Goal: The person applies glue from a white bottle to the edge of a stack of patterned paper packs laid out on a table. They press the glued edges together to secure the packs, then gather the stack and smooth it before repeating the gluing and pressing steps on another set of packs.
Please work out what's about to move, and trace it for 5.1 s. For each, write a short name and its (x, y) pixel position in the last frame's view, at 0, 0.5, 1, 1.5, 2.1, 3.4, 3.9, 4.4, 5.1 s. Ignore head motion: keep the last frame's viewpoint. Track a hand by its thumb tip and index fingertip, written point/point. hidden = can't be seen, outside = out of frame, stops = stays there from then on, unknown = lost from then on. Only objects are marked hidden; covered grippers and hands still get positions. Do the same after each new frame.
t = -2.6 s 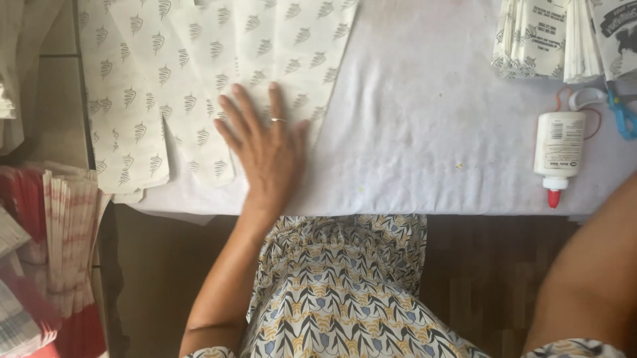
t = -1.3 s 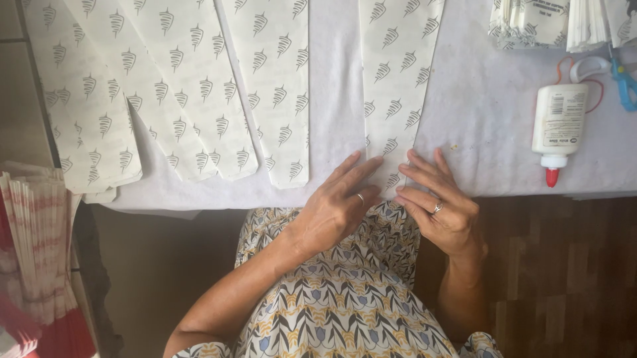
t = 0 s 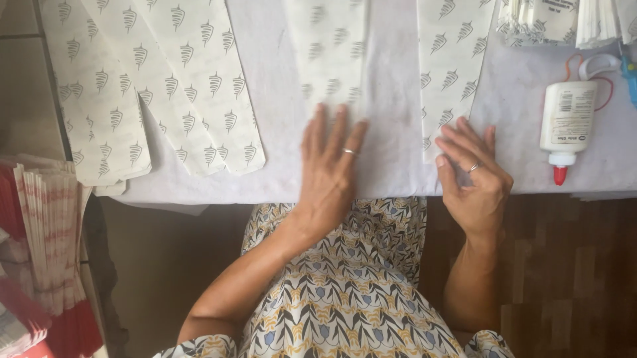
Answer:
leaf-patterned white paper pack: (331, 65) (389, 84) (387, 85) (388, 86) (402, 71) stops
leaf-patterned white paper pack: (207, 80) (207, 80) (207, 80) (207, 80) (207, 80) (350, 74) stops
leaf-patterned white paper pack: (164, 87) (164, 87) (164, 87) (164, 87) (164, 87) (164, 87) (164, 87) (164, 87) (221, 54)
left hand: (326, 167)/(362, 123) (373, 179)/(381, 158) (372, 171)/(371, 169) (360, 161)/(369, 152) (379, 143)/(402, 126) (354, 139)/(354, 115) (342, 155)/(346, 147) (344, 146)/(342, 141) (259, 121)/(258, 86)
right hand: (439, 158)/(436, 140) (396, 176)/(399, 160) (389, 172)/(391, 170) (395, 168)/(394, 163) (440, 150)/(448, 127) (391, 155)/(400, 137) (362, 156)/(363, 149) (363, 144)/(368, 143) (367, 146)/(358, 134)

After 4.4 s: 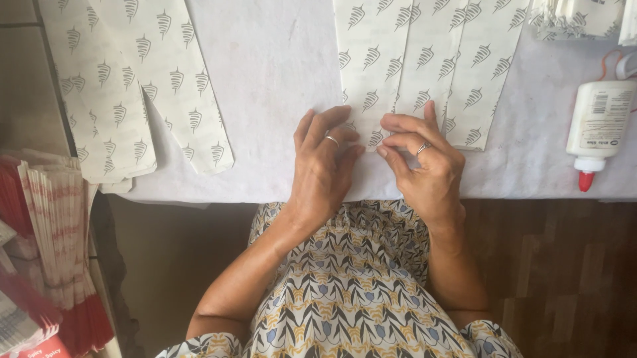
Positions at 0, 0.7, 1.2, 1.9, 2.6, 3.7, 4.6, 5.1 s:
leaf-patterned white paper pack: (176, 80) (235, 50) (315, 62) (307, 72) (309, 69) (282, 68) stops
leaf-patterned white paper pack: (102, 86) (102, 86) (102, 86) (102, 86) (102, 86) (260, 52) (249, 60) (249, 60)
left hand: (357, 146)/(355, 141) (268, 117)/(267, 81) (337, 109)/(334, 82) (311, 157)/(308, 149) (315, 147)/(311, 142) (261, 106)/(262, 71) (220, 101)/(218, 76) (214, 101)/(207, 72)
right hand: (378, 144)/(384, 144) (382, 147)/(373, 135) (384, 147)/(374, 133) (325, 157)/(328, 147) (326, 146)/(333, 147) (334, 146)/(321, 139) (257, 133)/(262, 139) (264, 126)/(259, 135)

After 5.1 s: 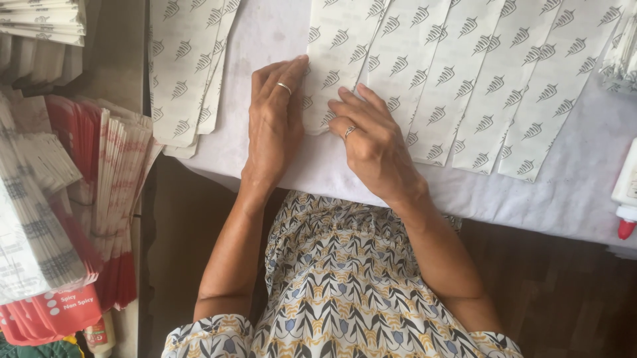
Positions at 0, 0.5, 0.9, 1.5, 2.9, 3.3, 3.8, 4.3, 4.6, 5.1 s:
leaf-patterned white paper pack: (338, 55) (358, 33) (589, 22) (349, 53) (351, 63) stops
leaf-patterned white paper pack: hidden (335, 74) (285, 48) (287, 57) (287, 57) (287, 57) (293, 62) stops
left hand: (299, 86)/(304, 58) (342, 99)/(339, 69) (303, 101)/(300, 53) (329, 111)/(337, 85) (334, 133)/(329, 131) (325, 132)/(328, 124) (295, 125)/(300, 99) (281, 141)/(281, 113) (284, 139)/(282, 130) (279, 129)/(273, 122)
right hand: (341, 118)/(334, 126) (404, 82)/(404, 78) (604, 60)/(605, 32) (350, 138)/(352, 121) (341, 135)/(349, 135) (347, 135)/(347, 129) (349, 142)/(335, 124) (294, 143)/(295, 130) (292, 137)/(299, 133) (296, 131)/(303, 131)

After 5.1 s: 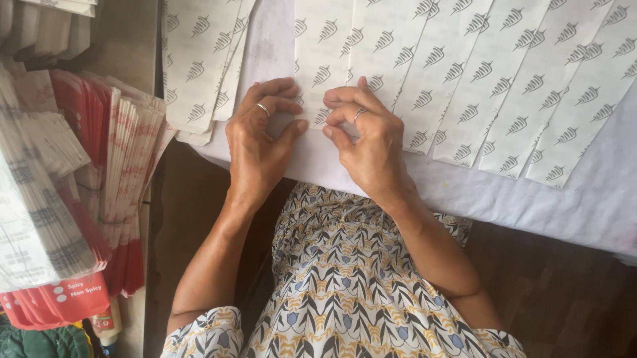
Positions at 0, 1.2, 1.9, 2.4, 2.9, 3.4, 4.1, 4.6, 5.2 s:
leaf-patterned white paper pack: (323, 52) (332, 39) stops
leaf-patterned white paper pack: hidden (216, 35) (239, 30) (273, 36) (267, 47) (270, 47) (305, 37) (324, 18) (324, 18)
left hand: (304, 122)/(299, 114) (213, 64)/(211, 67) (268, 72)/(252, 45) (281, 78)/(281, 48) (258, 126)/(256, 107) (251, 111)/(250, 110) (260, 104)/(274, 95) (405, 131)/(424, 127) (538, 154)/(569, 156)
right hand: (321, 125)/(329, 125) (326, 124)/(329, 129) (326, 125)/(325, 123) (327, 126)/(316, 113) (265, 129)/(271, 120) (271, 117)/(276, 121) (300, 114)/(296, 115) outside outside

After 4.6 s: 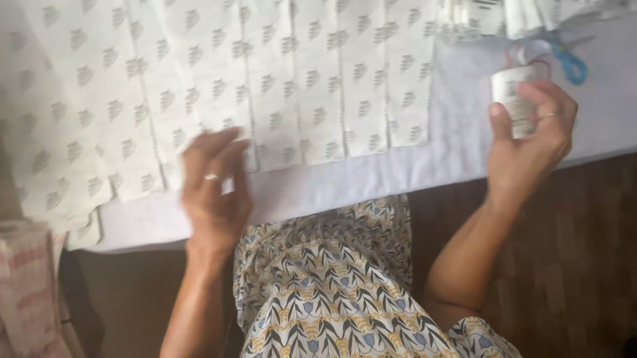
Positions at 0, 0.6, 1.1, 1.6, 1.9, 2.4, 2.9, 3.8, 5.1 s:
white glue bottle with red tip: (518, 99) (543, 106) (483, 124) (469, 128) (493, 126) (488, 128) (464, 126) (436, 127) (451, 130)
left hand: (241, 152)/(247, 144) (383, 116)/(403, 108) (400, 145)/(406, 106) (400, 148)/(404, 107) (398, 147)/(401, 108) (406, 147)/(402, 107) (392, 115)/(402, 104) (355, 150)/(360, 102) (330, 129)/(337, 101)
right hand: (487, 108)/(511, 91) (517, 124)/(543, 108) (469, 137)/(498, 123) (454, 140)/(484, 130) (477, 135)/(504, 126) (474, 138)/(500, 132) (453, 137)/(479, 127) (427, 139)/(451, 125) (443, 140)/(465, 124)

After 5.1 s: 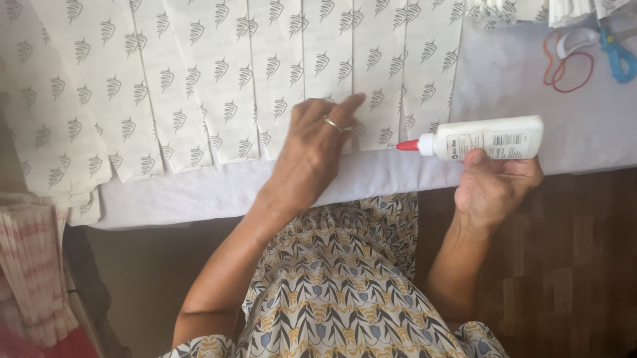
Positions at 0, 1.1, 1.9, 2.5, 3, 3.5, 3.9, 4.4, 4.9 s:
white glue bottle with red tip: (480, 140) (403, 139) (370, 136) (360, 135) (337, 138) (325, 136) (260, 141) (294, 139) (326, 133)
left hand: (349, 128)/(359, 100) (320, 146)/(322, 105) (272, 156)/(265, 110) (274, 155)/(259, 112) (259, 141)/(258, 110) (219, 153)/(196, 119) (219, 170)/(184, 124) (219, 159)/(190, 121) (195, 152)/(188, 118)
right hand: (468, 149)/(495, 133) (394, 151)/(426, 123) (362, 148)/(387, 126) (352, 147)/(375, 123) (333, 152)/(351, 123) (319, 148)/(339, 123) (254, 157)/(273, 130) (288, 152)/(307, 124) (321, 143)/(338, 115)

